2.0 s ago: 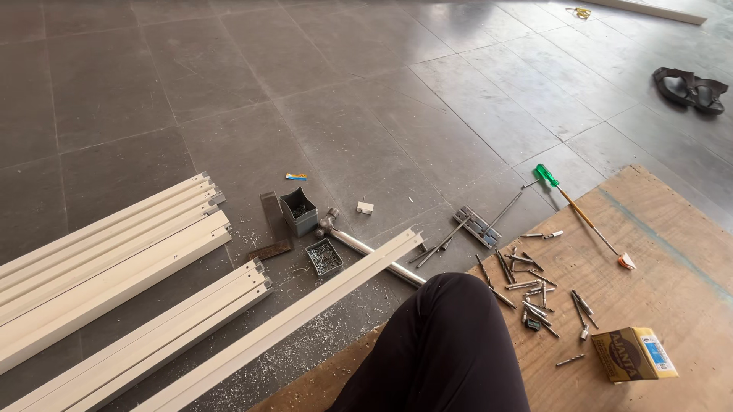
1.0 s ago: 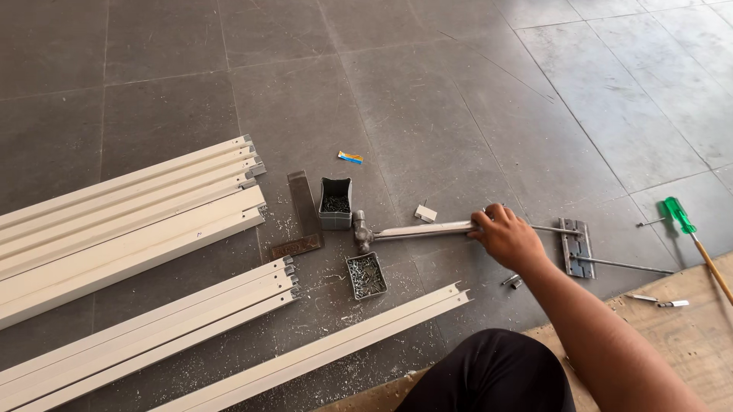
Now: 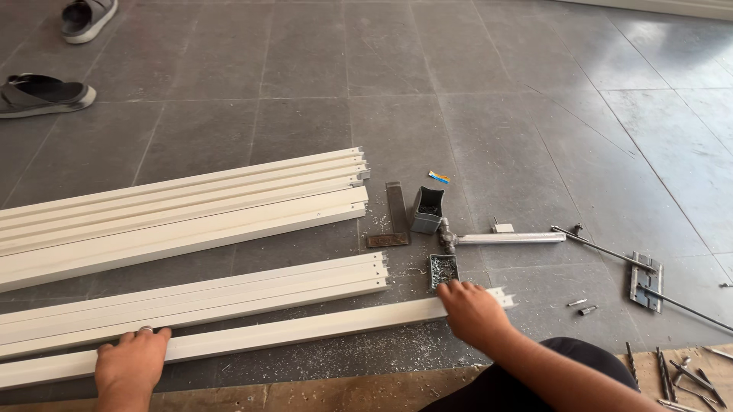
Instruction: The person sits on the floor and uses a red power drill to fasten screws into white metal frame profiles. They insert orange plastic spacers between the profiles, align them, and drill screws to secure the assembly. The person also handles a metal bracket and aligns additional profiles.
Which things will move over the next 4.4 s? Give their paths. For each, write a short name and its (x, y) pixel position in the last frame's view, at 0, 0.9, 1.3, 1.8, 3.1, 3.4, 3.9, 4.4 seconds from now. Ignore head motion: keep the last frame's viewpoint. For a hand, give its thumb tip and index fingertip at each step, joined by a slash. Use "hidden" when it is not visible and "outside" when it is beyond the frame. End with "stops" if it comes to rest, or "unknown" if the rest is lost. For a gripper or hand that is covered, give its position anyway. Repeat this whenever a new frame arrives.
white metal profile: (258, 335) (160, 336) (169, 334) (194, 336) (211, 339) (234, 333) hidden hidden
bunch of white metal profiles: (195, 304) (167, 309) (169, 307) (195, 308) (207, 310) (227, 296) stops
white metal profile: (183, 243) (183, 243) (183, 243) (183, 243) (183, 243) (172, 244) (190, 258) (187, 265)
left hand: (151, 355)/(161, 342) (193, 342)/(218, 272) (224, 336)/(240, 268) (261, 350)/(255, 272) (289, 350)/(272, 277) (251, 266)/(230, 232) (219, 259)/(217, 231) (224, 255)/(217, 249)
right hand: (453, 313)/(445, 294) (343, 324)/(325, 254) (367, 322)/(348, 253) (415, 275)/(428, 239) (389, 222)/(395, 218) (342, 207)/(345, 197) (347, 212)/(352, 214) (359, 200)/(352, 182)

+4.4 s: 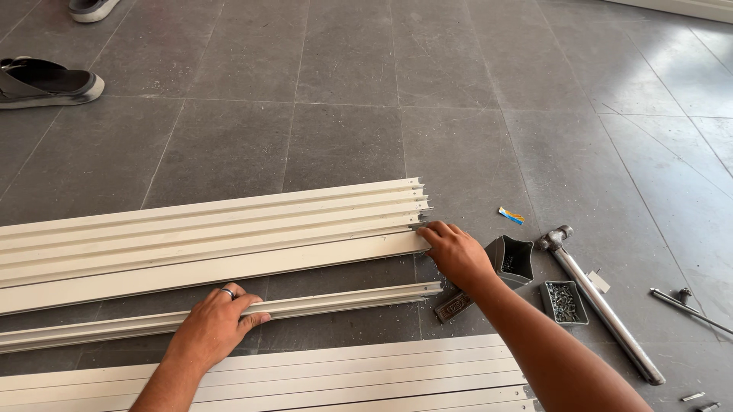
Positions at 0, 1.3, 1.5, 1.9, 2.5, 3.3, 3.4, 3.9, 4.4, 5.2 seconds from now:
white metal profile: (218, 316) (260, 304) stops
white metal profile: (213, 270) (264, 289) stops
white metal profile: (211, 254) (222, 271) (223, 280) (233, 286) (246, 298) stops
white metal profile: (211, 244) (211, 244) (211, 244) (211, 244) (231, 274) (225, 287) (227, 288) (236, 298) stops
white metal profile: (210, 232) (210, 232) (210, 232) (210, 232) (210, 232) (224, 244) (226, 247) (224, 265) (231, 285) (235, 289)
white metal profile: (208, 220) (208, 220) (208, 220) (208, 220) (208, 220) (208, 220) (208, 220) (208, 220) (230, 230) (236, 257)
dark steel try square: (454, 303) (454, 303) (451, 279) (476, 293) stops
left hand: (268, 319)/(256, 304) (249, 274)/(246, 257) (241, 273)/(241, 270) (254, 283)/(245, 271) (250, 260)/(248, 269) (257, 284)/(247, 277) (256, 289)/(246, 283) (250, 279)/(236, 251) (256, 287)/(242, 274) (250, 269)/(233, 250)
right hand: (429, 254)/(421, 230) (418, 246)/(425, 258) (429, 233)/(441, 229) (456, 244)/(450, 229) (434, 263)/(426, 257) (429, 234)/(435, 220) (433, 242)/(437, 228) (433, 252)/(431, 258) (429, 230)/(437, 228) (439, 245)/(448, 240)

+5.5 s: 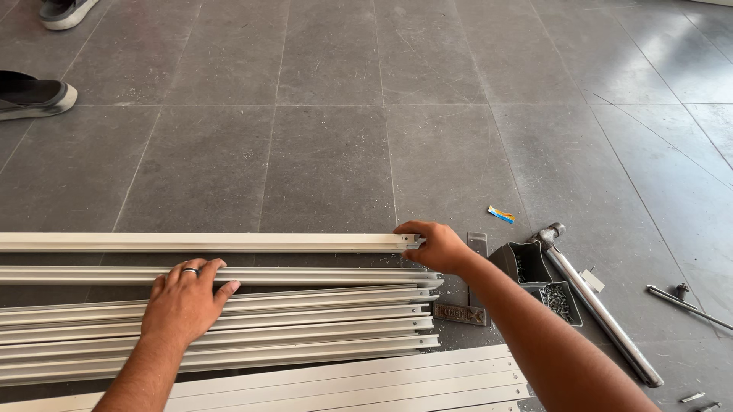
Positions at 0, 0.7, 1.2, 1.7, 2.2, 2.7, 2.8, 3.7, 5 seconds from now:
metal jig with two rod handles: (699, 314) (699, 314) (699, 314) (699, 314) (699, 314) outside outside (657, 402) (494, 402)
white metal profile: (218, 276) (260, 290) (199, 318) stops
white metal profile: (211, 241) (271, 213) (296, 225) (251, 265) hidden hidden hidden (199, 308) (199, 308)
left hand: (236, 281)/(217, 261) (228, 285)/(210, 268) (262, 246)/(250, 227) (262, 259)/(257, 256) (278, 272)/(261, 258) (350, 286)/(334, 260) (363, 290)/(348, 261) outside/(507, 377) (450, 289)/(451, 277)
right hand: (402, 253)/(397, 232) (408, 228)/(421, 223) (421, 254)/(420, 237) (429, 262)/(419, 239) (406, 326)/(404, 284) (726, 332)/outside (731, 334)/(732, 312) (638, 312)/(639, 294) (486, 312)/(491, 309)

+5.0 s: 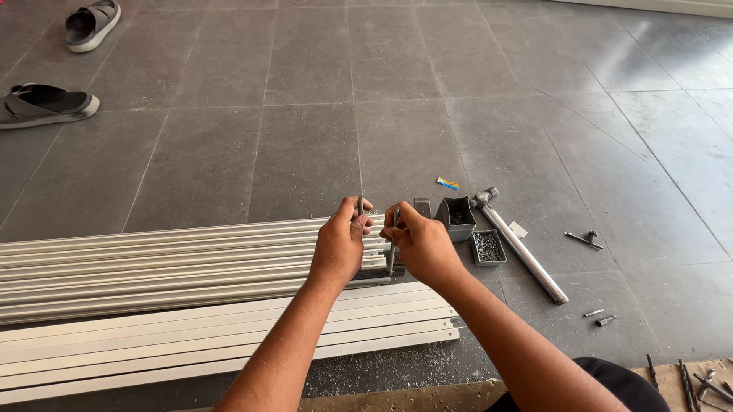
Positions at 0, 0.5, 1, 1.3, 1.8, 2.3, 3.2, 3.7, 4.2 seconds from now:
metal jig with two rod handles: (378, 270) (373, 276) (370, 273) (367, 277) (363, 266) (361, 254) (356, 248) (349, 245) (365, 227)
left hand: (366, 215)/(369, 209) (355, 199)/(362, 224) (352, 207)/(352, 230) (346, 197)/(351, 224) (343, 179)/(356, 206) (342, 189)/(343, 212) (340, 178)/(344, 201) (337, 177)/(340, 202) (349, 156)/(355, 180)
right hand: (387, 227)/(392, 226) (386, 201)/(383, 207) (376, 178)/(376, 191) (374, 198)/(374, 205) (375, 204)/(375, 209) (367, 171)/(366, 180) (367, 183)/(366, 189) (360, 171)/(362, 181) (375, 169)/(375, 172)

